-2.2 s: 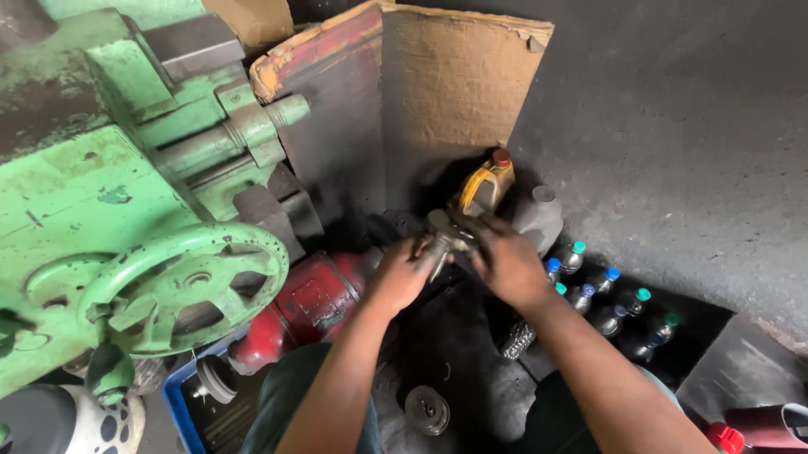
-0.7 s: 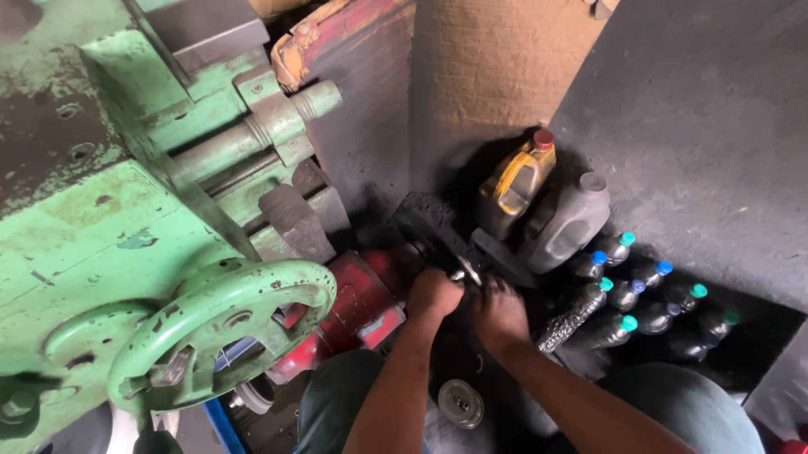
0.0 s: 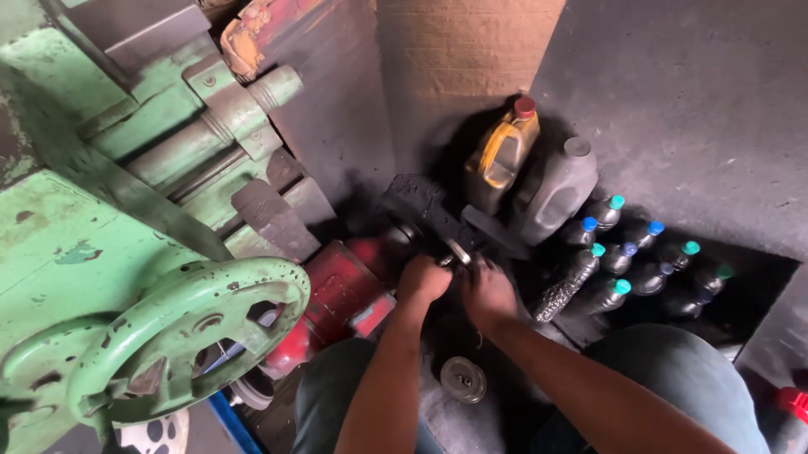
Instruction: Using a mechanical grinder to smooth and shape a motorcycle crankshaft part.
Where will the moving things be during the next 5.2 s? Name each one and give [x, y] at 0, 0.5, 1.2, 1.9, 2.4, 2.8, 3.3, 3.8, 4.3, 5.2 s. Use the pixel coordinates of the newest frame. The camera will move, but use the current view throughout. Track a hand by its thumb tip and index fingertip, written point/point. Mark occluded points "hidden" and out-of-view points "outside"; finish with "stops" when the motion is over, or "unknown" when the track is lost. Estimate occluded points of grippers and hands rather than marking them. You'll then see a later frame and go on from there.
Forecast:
right hand: [462, 268]/[477, 251] [467, 271]/[482, 252] [453, 250]/[472, 246] [458, 257]/[477, 248] [457, 255]/[474, 251] [461, 271]/[471, 250] [452, 256]/[472, 242] [451, 241]/[474, 245] [460, 260]/[471, 244] [459, 253]/[472, 241]

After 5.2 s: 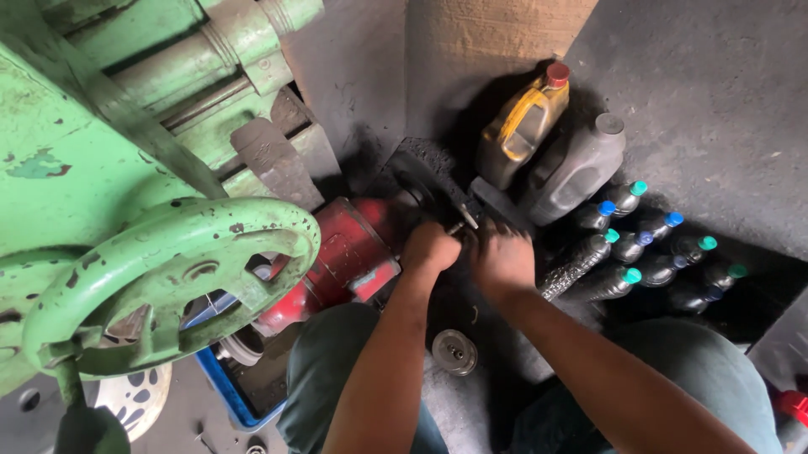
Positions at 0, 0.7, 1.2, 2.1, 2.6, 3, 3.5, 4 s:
right hand: [472, 234]/[487, 222] [474, 213]/[482, 212] [472, 234]/[486, 219] [480, 249]/[494, 226] [466, 233]/[484, 231] [473, 224]/[486, 220] [481, 241]/[492, 235] [483, 233]/[494, 228]

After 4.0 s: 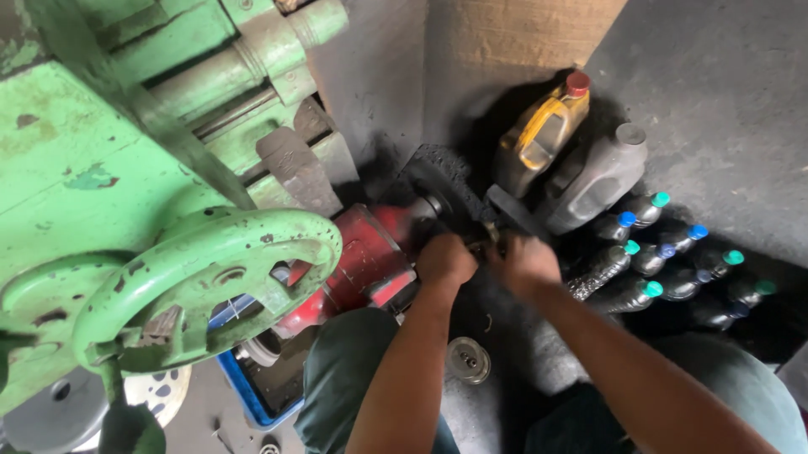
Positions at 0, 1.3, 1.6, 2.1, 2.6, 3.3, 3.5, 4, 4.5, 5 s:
metal motorcycle crankshaft part: [490, 237] [490, 249] [495, 251] [494, 250] [496, 245] [496, 247] [500, 252] [497, 246] [497, 249] [501, 256]
left hand: [465, 258]/[460, 253] [476, 263]/[488, 257] [487, 267]/[499, 263] [485, 266]/[496, 257] [487, 262]/[499, 254] [490, 265]/[499, 256] [490, 267]/[500, 256] [488, 264]/[500, 257] [494, 270]/[502, 263] [496, 275]/[506, 269]
right hand: [490, 245]/[501, 240] [478, 259]/[479, 256] [485, 260]/[484, 249] [484, 261]/[488, 255] [483, 257]/[483, 241] [484, 258]/[486, 249] [496, 267]/[496, 254] [489, 258]/[493, 248] [488, 264]/[487, 256] [490, 269]/[488, 250]

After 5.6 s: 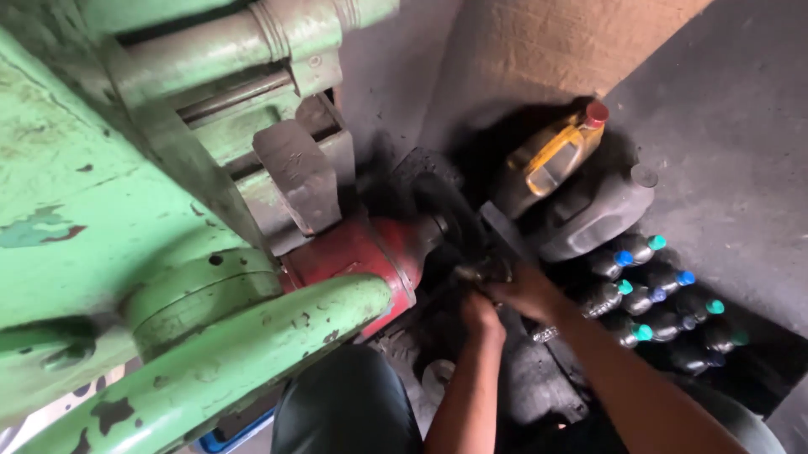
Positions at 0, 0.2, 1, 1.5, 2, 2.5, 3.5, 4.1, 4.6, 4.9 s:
metal motorcycle crankshaft part: [494, 272] [482, 270] [482, 277] [486, 277] [489, 285] [484, 289] [480, 274] [488, 278] [481, 286] [486, 280]
right hand: [492, 300]/[491, 283] [476, 287]/[481, 279] [478, 289]/[481, 276] [478, 294]/[476, 290] [496, 307]/[490, 284] [488, 305]/[484, 286] [475, 292]/[473, 282] [481, 299]/[478, 291] [488, 297]/[487, 292] [484, 294]/[483, 285]

